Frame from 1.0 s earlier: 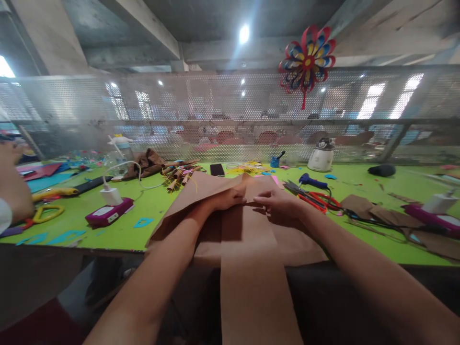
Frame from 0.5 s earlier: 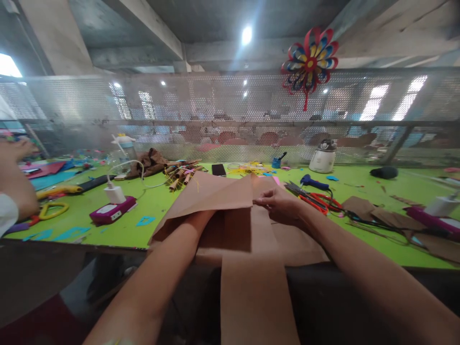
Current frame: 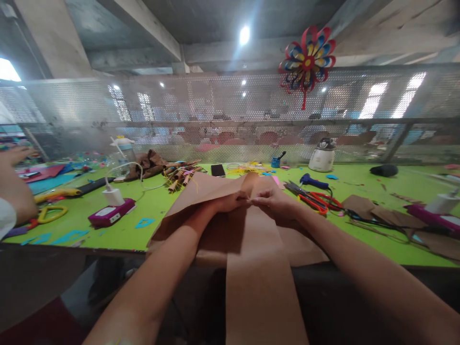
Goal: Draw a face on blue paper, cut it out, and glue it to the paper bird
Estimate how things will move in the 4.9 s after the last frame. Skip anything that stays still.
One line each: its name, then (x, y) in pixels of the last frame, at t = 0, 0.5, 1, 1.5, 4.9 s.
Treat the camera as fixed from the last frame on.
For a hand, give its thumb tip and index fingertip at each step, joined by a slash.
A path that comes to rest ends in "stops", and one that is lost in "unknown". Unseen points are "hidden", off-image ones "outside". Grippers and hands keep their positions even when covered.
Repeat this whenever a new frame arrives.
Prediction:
long brown paper strip: (259, 268) (270, 267) (274, 267) (267, 267) (254, 265)
right hand: (252, 201)/(264, 206) (252, 199)/(263, 204) (251, 204)/(258, 210) (256, 200)/(269, 204) (228, 306)/(225, 296)

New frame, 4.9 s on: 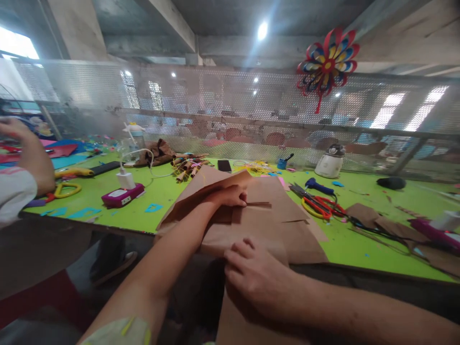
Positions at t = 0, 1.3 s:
long brown paper strip: (255, 259) (245, 267)
right hand: (229, 292)/(227, 283) (260, 209)/(258, 211)

